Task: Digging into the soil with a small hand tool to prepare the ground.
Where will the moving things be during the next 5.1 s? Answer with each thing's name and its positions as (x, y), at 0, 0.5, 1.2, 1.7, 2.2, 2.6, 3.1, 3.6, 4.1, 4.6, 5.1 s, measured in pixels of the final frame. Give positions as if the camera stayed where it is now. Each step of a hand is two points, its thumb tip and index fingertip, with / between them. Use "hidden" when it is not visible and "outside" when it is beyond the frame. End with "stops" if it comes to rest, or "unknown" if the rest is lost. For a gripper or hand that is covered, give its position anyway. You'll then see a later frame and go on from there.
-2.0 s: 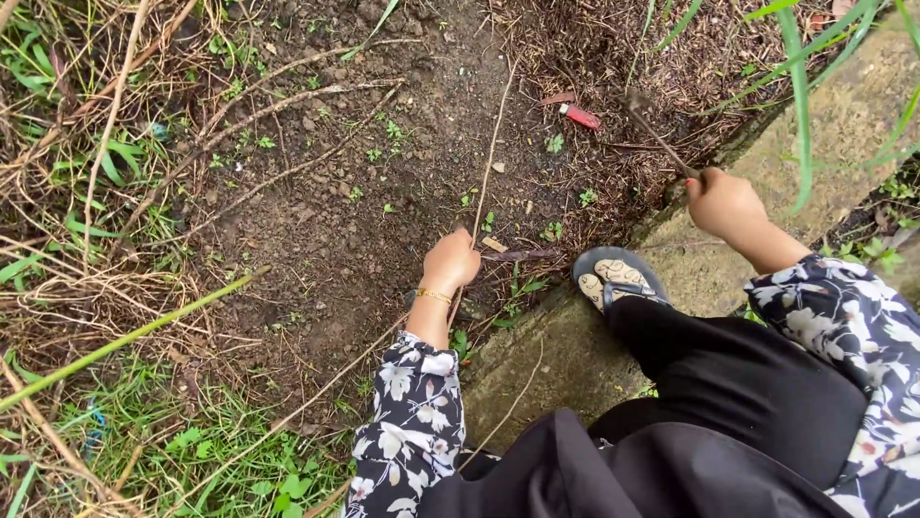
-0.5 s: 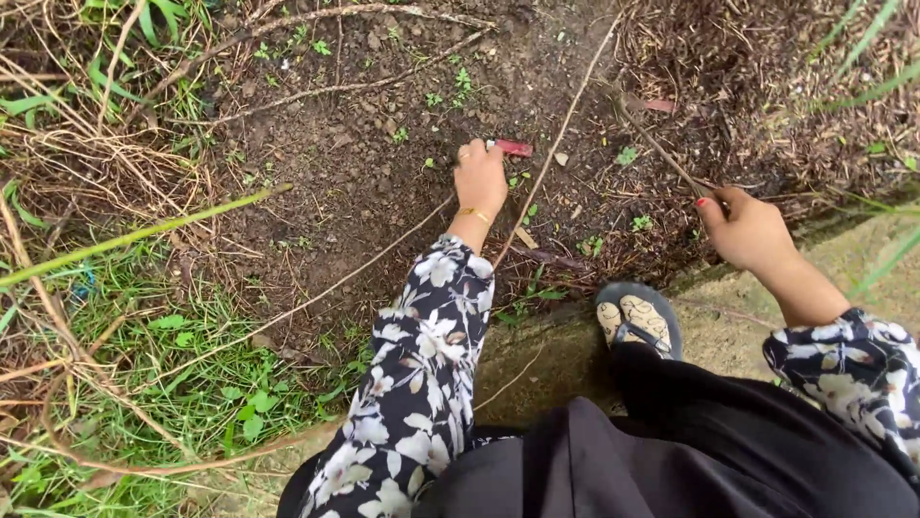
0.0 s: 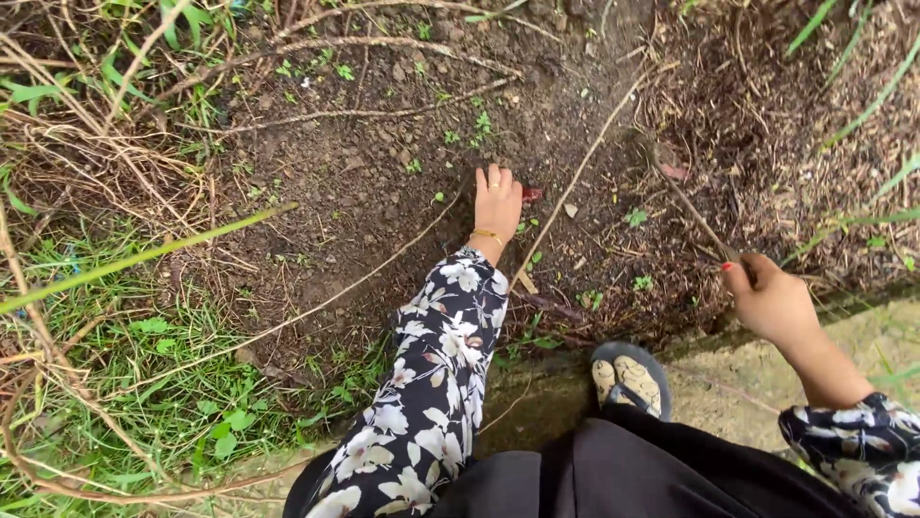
small metal hand hoe: (687, 206) (647, 194) (593, 146) (557, 161) (554, 152) (633, 127) (741, 107) (720, 97) outside (708, 89) (829, 166)
red lighter: (528, 193) (524, 195) (278, 306) hidden hidden hidden hidden hidden hidden hidden hidden
long curved dry vine: (517, 276) (517, 276) (517, 276) (517, 276) (517, 276) (528, 244) (511, 233) (513, 230) (527, 235) (537, 246) (554, 231)
left hand: (510, 192)/(508, 185) (507, 206)/(506, 196) (258, 289)/(253, 305) (69, 403)/(70, 364) (445, 187)/(446, 143) (570, 228)/(544, 210) (527, 226)/(529, 214) (527, 214)/(527, 206) (540, 221)/(544, 208) (550, 234)/(553, 219) (574, 216)/(578, 209)
right hand: (731, 270)/(741, 268) (694, 255)/(702, 245) (648, 168)/(653, 167) (619, 185)/(622, 188) (604, 183)/(612, 193) (663, 192)/(682, 180) (742, 164)/(761, 160) (728, 158)/(748, 136) (768, 34)/(776, 21) (738, 124)/(743, 96) (813, 235)/(836, 217)

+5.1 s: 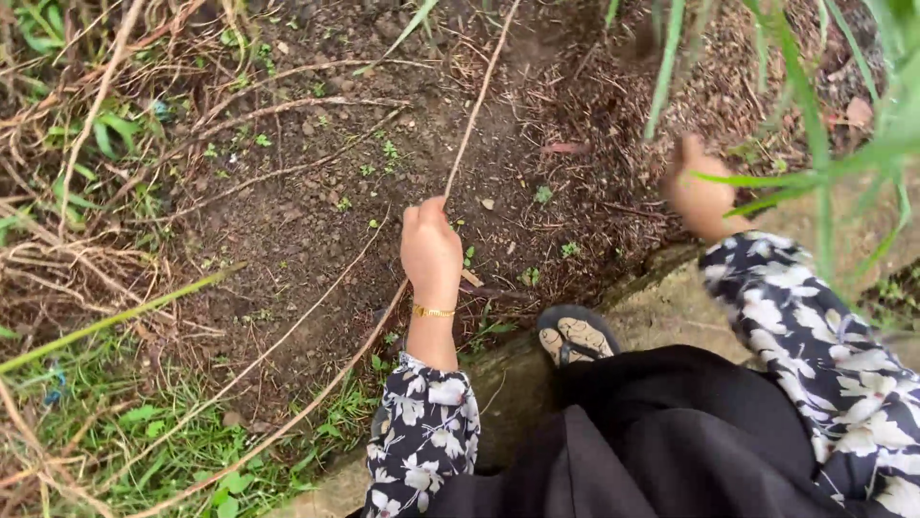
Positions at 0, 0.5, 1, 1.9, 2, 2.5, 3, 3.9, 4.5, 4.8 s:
small metal hand hoe: (661, 101) (771, 120) (816, 92) (664, 137) (734, 148) (681, 160) (652, 176) (587, 71) (643, 69) (595, 79)
left hand: (436, 211)/(440, 204) (451, 223)/(455, 214) (451, 225)/(455, 214) (452, 223)/(455, 214) (449, 223)/(453, 214) (439, 223)/(444, 212) (449, 220)/(453, 208) (422, 221)/(424, 211) (418, 218)/(420, 206) (417, 215)/(419, 204)
right hand: (673, 163)/(686, 142) (738, 156)/(743, 155) (767, 134)/(776, 122) (665, 197)/(671, 174) (697, 210)/(729, 194) (660, 220)/(675, 199) (655, 234)/(660, 213) (594, 125)/(597, 105) (626, 130)/(639, 102) (602, 135)/(610, 103)

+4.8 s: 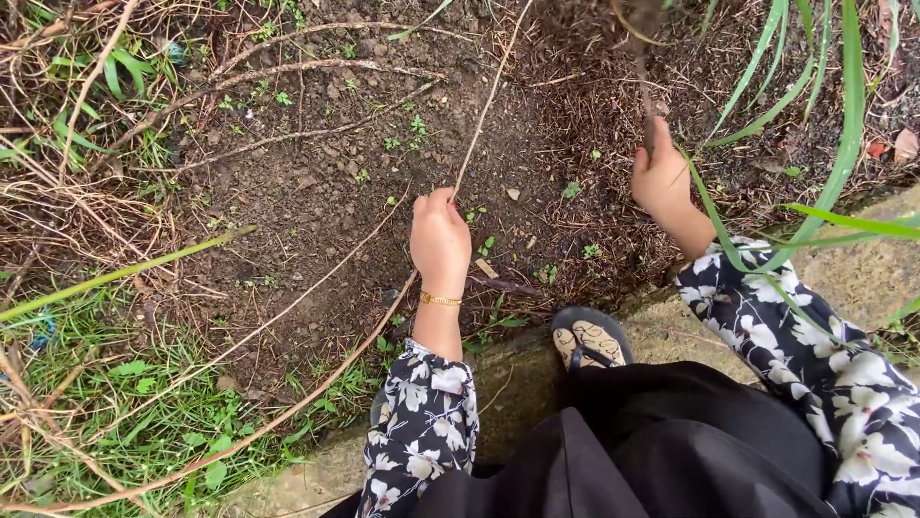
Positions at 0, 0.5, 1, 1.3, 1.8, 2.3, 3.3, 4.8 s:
small metal hand hoe: (644, 89) (679, 79) (645, 53) (602, 52) (620, 10) (600, 35) (596, 202) (525, 157)
long curved dry vine: (440, 226) (440, 231) (440, 225) (441, 227) (440, 224) (435, 221) (428, 243) (425, 406)
left hand: (444, 205)/(448, 194) (444, 208)/(448, 198) (445, 206)/(448, 195) (446, 207)/(447, 191) (446, 204)/(447, 188) (440, 203)/(444, 189) (433, 223)/(437, 208) (439, 396)/(446, 376)
right hand: (642, 148)/(655, 116) (667, 138)/(681, 109) (656, 117)/(660, 91) (640, 102)/(630, 82) (653, 64)/(643, 35) (621, 92)/(619, 66) (606, 247)/(608, 223) (524, 208)/(520, 188)

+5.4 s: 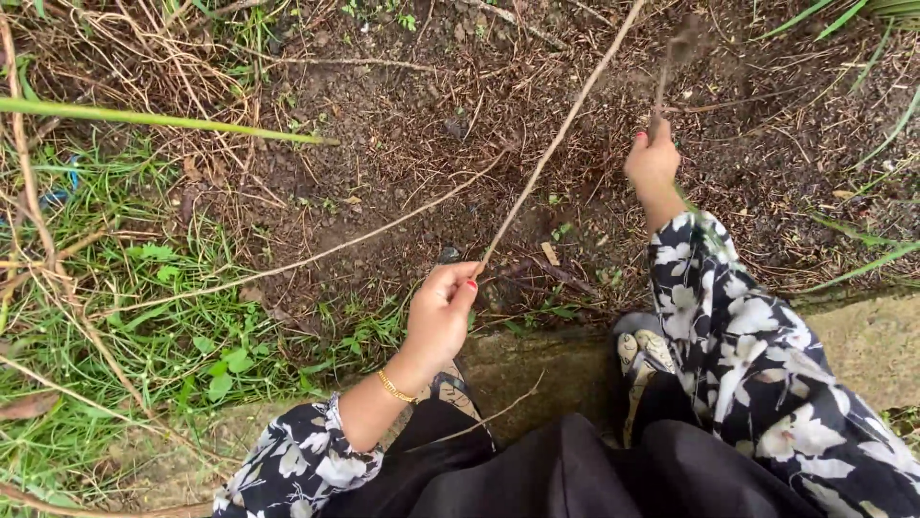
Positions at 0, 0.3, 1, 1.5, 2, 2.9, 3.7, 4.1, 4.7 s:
small metal hand hoe: (661, 86) (542, 144) (629, 194) (514, 160) (465, 178) (540, 135) (437, 195) (440, 228) (420, 238)
long curved dry vine: (460, 292) (457, 278) (465, 263) (475, 279) (474, 277) (472, 280) (473, 280) (476, 281) (480, 278)
left hand: (470, 286)/(483, 267) (468, 270)/(479, 251) (481, 251)/(485, 235) (490, 263)/(495, 248) stops
right hand: (634, 134)/(642, 117) (574, 190)/(572, 167) (592, 236)/(612, 219) (528, 219)/(524, 194) (500, 235)/(493, 206) (526, 192)/(534, 163) (494, 241)/(500, 220) (496, 239)/(496, 227) (481, 237)/(474, 239)

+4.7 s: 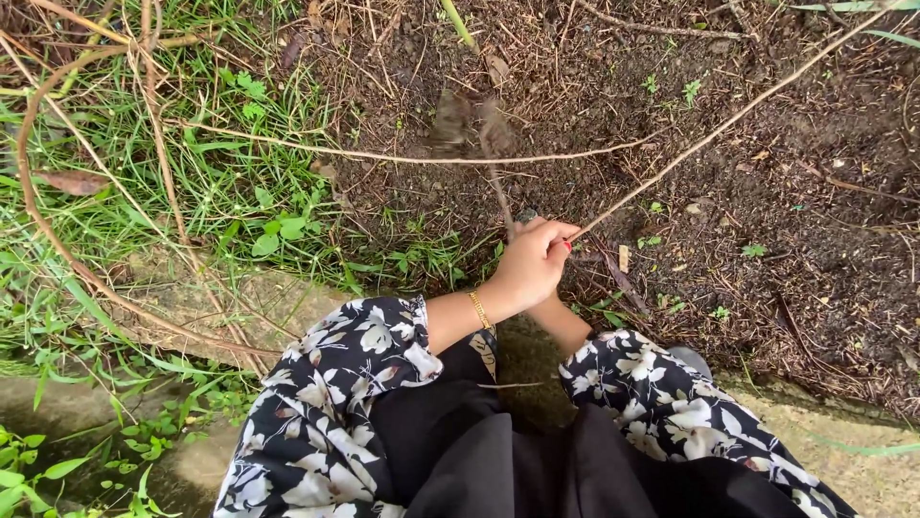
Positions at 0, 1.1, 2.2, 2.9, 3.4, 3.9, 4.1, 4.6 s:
small metal hand hoe: (499, 187) (567, 121) (503, 87) (645, 36) (535, 133) (535, 147) (516, 164) (532, 175)
long curved dry vine: (546, 253) (538, 253) (539, 244) (527, 237) (532, 218) (524, 218) (548, 239) (555, 242)
thin pale dry vine: (410, 160) (410, 160) (410, 160) (410, 160) (410, 160) (398, 190) (406, 202) (394, 195)
left hand: (564, 247)/(577, 231) (562, 249)/(572, 232) (558, 234)/(572, 221) (546, 228)/(559, 213) (536, 205)/(540, 199) (536, 219)/(534, 204) (557, 238)/(554, 231) (559, 243)/(557, 226)
right hand: (557, 216)/(548, 214) (554, 202)/(575, 171) (520, 151)/(525, 121) (636, 110)/(641, 82) (579, 217)/(577, 211) (577, 236)/(579, 227) (571, 242)/(575, 231) (578, 204)/(578, 182)

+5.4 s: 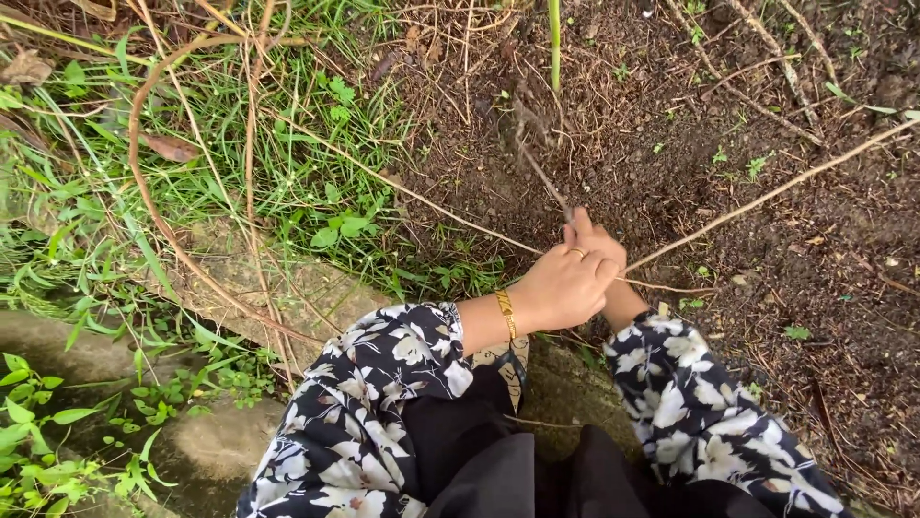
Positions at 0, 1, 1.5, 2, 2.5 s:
small metal hand hoe: (545, 178) (627, 223) (880, 359) outside outside
long curved dry vine: (598, 282) (595, 290) (606, 267) (637, 289) (696, 283)
thin pale dry vine: (453, 216) (478, 223) (535, 217) (577, 234) (661, 231)
left hand: (602, 286)/(600, 269) (601, 296)/(601, 280) (617, 269)/(614, 265) (651, 291)/(644, 287) (713, 285)/(708, 280)
right hand: (539, 219)/(553, 205) (621, 273)/(630, 267) (870, 406)/(882, 417) outside outside

